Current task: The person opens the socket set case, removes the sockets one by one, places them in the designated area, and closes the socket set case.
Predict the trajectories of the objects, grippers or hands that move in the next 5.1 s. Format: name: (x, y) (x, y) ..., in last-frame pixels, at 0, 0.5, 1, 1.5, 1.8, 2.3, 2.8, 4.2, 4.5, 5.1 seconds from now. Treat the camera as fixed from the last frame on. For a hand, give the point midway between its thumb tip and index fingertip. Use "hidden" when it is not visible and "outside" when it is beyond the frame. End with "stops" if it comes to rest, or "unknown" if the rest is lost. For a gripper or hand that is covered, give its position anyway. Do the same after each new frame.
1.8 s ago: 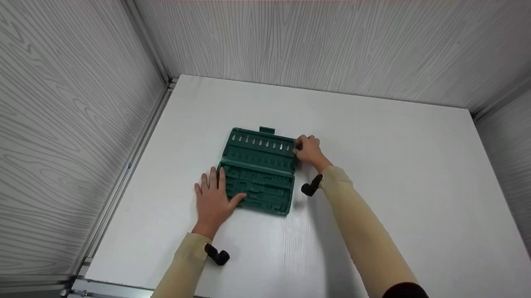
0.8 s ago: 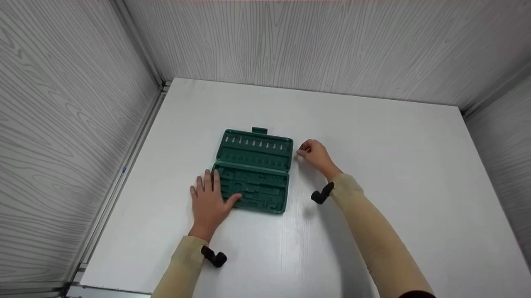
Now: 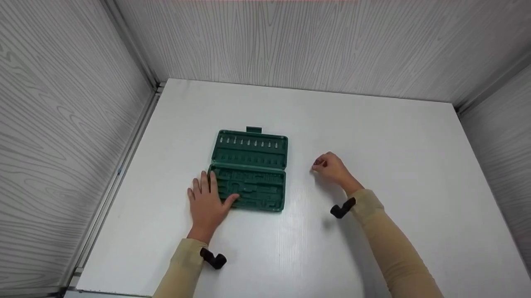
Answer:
small metal bit socket: (276, 145) (276, 145) (276, 145) (276, 145) (276, 145) (277, 144) (277, 144) (290, 140) (302, 144) (322, 155)
right hand: (310, 162) (310, 163) (313, 158) (294, 146) (282, 142) (273, 139) (272, 140) (287, 135) (299, 140) (317, 152)

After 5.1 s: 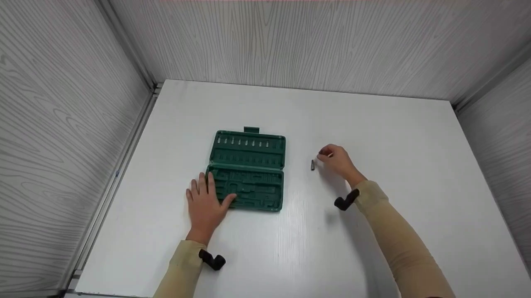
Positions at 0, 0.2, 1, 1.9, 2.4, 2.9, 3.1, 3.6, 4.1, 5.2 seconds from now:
small metal bit socket: (319, 155) (322, 162) (322, 165) stops
right hand: (315, 151) (318, 157) (318, 164) (320, 158) (307, 151) (284, 147) (277, 143) (265, 138) stops

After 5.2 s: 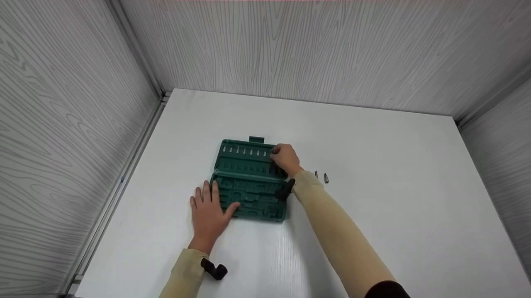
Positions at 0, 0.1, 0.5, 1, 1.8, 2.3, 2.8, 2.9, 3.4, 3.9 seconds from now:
small metal bit socket: (273, 152) (273, 153) (275, 149) (282, 150) (301, 161) (320, 167) (337, 173) (339, 175) (336, 178) (335, 179)
right hand: (268, 150) (268, 150) (271, 145) (277, 147) (295, 158) (314, 164) (331, 170) (332, 173) stops

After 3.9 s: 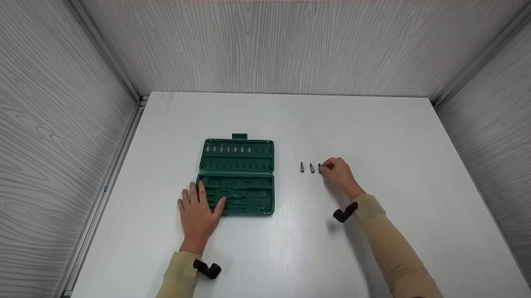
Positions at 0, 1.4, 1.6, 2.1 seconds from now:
right hand: (318, 164) (258, 148) (252, 147) (244, 144)

